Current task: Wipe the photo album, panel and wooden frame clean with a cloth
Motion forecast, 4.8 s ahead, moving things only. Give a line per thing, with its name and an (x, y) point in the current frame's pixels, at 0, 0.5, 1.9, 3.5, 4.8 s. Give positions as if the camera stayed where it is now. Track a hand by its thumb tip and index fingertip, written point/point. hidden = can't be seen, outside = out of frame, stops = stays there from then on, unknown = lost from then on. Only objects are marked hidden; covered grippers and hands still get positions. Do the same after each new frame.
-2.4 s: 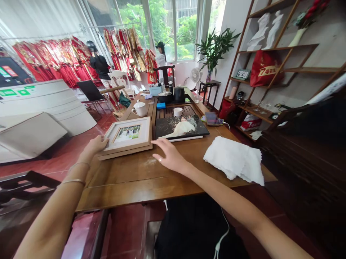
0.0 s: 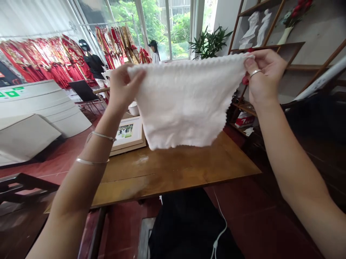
white cloth: (185, 103) (176, 172) (171, 159) (178, 152) (218, 142)
left hand: (147, 72)/(141, 76) (136, 195)/(132, 201) (151, 164)/(144, 152) (166, 144)/(165, 139) (179, 142)/(174, 132)
right hand: (246, 55)/(246, 56) (236, 174)/(232, 173) (190, 178)/(182, 161) (193, 143)/(205, 113) (220, 139)/(221, 135)

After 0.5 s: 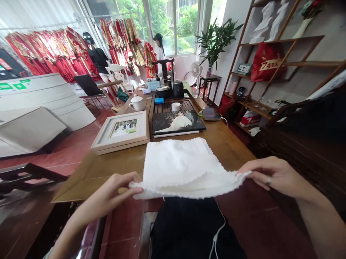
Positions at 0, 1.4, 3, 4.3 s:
white cloth: (183, 169) (176, 155) (186, 148) (225, 140)
left hand: (141, 189)/(137, 195) (155, 160)/(148, 148) (173, 140)/(171, 135) (184, 139)/(179, 128)
right hand: (245, 173)/(240, 172) (195, 176)/(186, 158) (201, 140)/(214, 109) (227, 138)/(227, 133)

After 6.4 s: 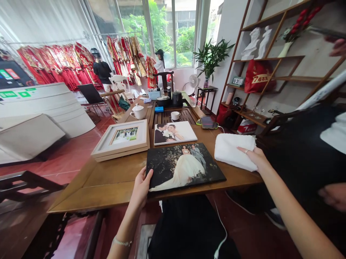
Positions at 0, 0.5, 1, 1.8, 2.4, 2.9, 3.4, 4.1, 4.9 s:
white cloth: (235, 151) (226, 152) (222, 154) (227, 151) (196, 166) (209, 155) (196, 159) (198, 145) (203, 156)
right hand: (237, 148)/(240, 144) (231, 147)/(224, 143) (229, 149)/(222, 147) (234, 148)/(232, 144) (208, 178)/(191, 171) (215, 166)/(200, 154) (205, 173)/(183, 161) (199, 155)/(188, 144) (211, 170)/(193, 158)

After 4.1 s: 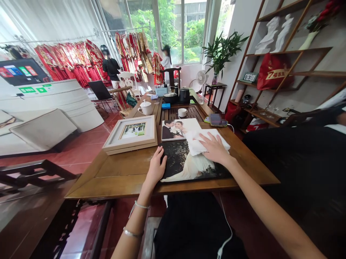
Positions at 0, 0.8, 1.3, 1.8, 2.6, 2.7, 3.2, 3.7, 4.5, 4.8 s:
white cloth: (206, 142) (211, 153) (188, 155) (205, 150) (202, 168) (203, 158) (177, 146) (187, 172) (210, 139) (220, 164)
left hand: (165, 156)/(166, 148) (166, 156)/(167, 148) (166, 155)/(167, 148) (167, 155)/(168, 148) (163, 157)/(168, 148) (164, 157)/(168, 148) (160, 148)/(162, 143) (160, 148)/(166, 146) (168, 155)/(168, 150) (168, 155)/(168, 149)
right hand: (206, 152)/(195, 141) (219, 168)/(201, 155) (195, 168)/(177, 158) (211, 164)/(193, 151) (214, 181)/(190, 171) (212, 172)/(192, 160) (176, 160)/(166, 149) (199, 192)/(174, 178) (212, 151)/(201, 141) (225, 177)/(208, 164)

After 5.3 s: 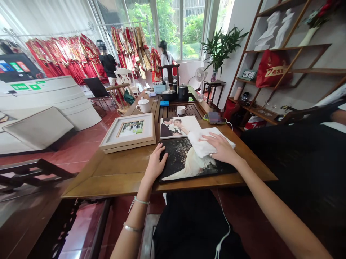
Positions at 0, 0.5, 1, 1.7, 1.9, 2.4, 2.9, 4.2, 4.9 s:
white cloth: (209, 141) (207, 170) (208, 139) (213, 169) (212, 152) (188, 154) (204, 151) (197, 138) (203, 167)
right hand: (213, 153)/(200, 142) (217, 184)/(196, 174) (211, 151)/(200, 138) (222, 186)/(200, 176) (220, 167)/(202, 154) (195, 169)/(177, 156) (211, 166)/(194, 152) (196, 150)/(189, 140) (215, 182)/(192, 171)

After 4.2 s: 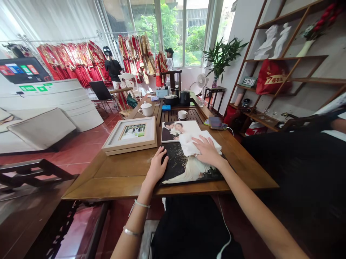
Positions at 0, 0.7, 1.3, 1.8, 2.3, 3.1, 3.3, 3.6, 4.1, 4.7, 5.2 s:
white cloth: (199, 143) (204, 172) (187, 156) (197, 160) (177, 150) (212, 168) (213, 150) (208, 144) (217, 164) (206, 159) (214, 146)
left hand: (167, 157)/(168, 151) (165, 157)/(169, 151) (164, 157)/(169, 152) (164, 157)/(168, 151) (158, 151)/(161, 145) (169, 158)/(167, 149) (169, 157)/(168, 148) stops
right hand: (197, 155)/(190, 145) (217, 188)/(194, 176) (194, 172)/(178, 160) (205, 175)/(187, 165) (177, 165)/(168, 153) (221, 182)/(203, 174) (218, 164)/(204, 152) (210, 158)/(199, 148) (229, 179)/(208, 168) (215, 175)/(197, 164) (217, 159)/(206, 147)

